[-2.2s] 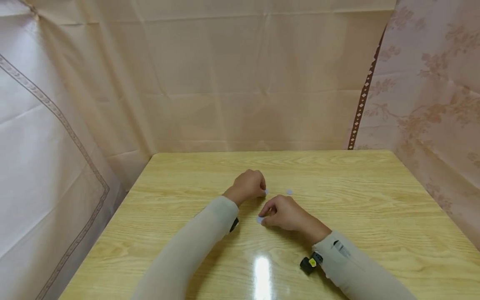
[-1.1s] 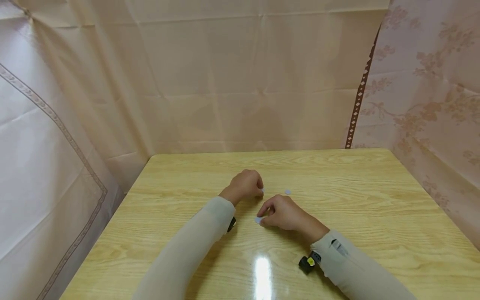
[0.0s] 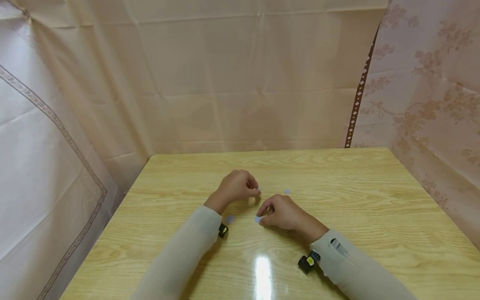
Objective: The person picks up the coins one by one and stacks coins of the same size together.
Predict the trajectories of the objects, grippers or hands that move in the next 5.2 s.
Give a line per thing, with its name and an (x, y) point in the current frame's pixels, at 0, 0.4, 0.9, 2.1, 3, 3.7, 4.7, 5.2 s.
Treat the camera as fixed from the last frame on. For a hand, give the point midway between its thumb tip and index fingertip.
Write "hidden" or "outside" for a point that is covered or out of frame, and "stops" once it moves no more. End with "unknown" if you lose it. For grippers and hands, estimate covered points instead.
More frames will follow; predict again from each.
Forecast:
silver coin: (259, 191) (257, 195) (258, 204) (258, 218) stops
left hand: (259, 191) (259, 196) (258, 205) (256, 220) stops

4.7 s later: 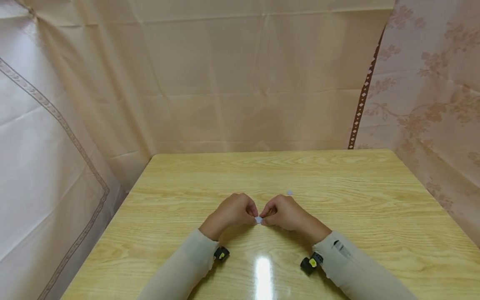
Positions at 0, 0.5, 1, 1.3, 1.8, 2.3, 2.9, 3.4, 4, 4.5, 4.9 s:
right hand: (262, 221) (262, 220) (265, 216) (269, 210) (278, 201) (288, 198) (289, 210) (290, 213) (287, 211) (287, 214) (286, 219)

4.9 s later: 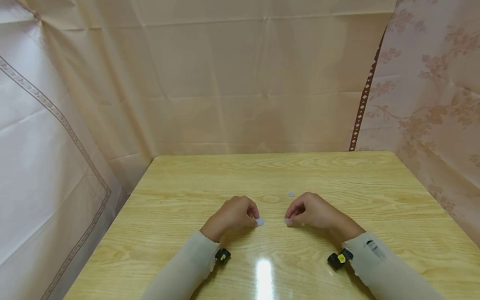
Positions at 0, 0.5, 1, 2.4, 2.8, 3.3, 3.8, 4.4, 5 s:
left hand: (258, 223) (258, 223) (258, 223) (259, 223) (263, 216) (279, 203) (288, 195) stops

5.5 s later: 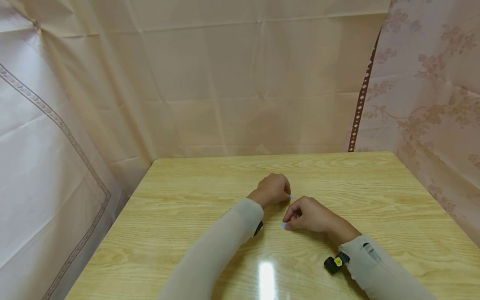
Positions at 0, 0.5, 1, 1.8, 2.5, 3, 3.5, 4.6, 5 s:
small silver coin: (291, 197) (290, 198) (287, 199) (286, 207) (285, 220) stops
left hand: (289, 198) (288, 199) (283, 199) (282, 208) (283, 224) (283, 226) (283, 226) (280, 225) (277, 224)

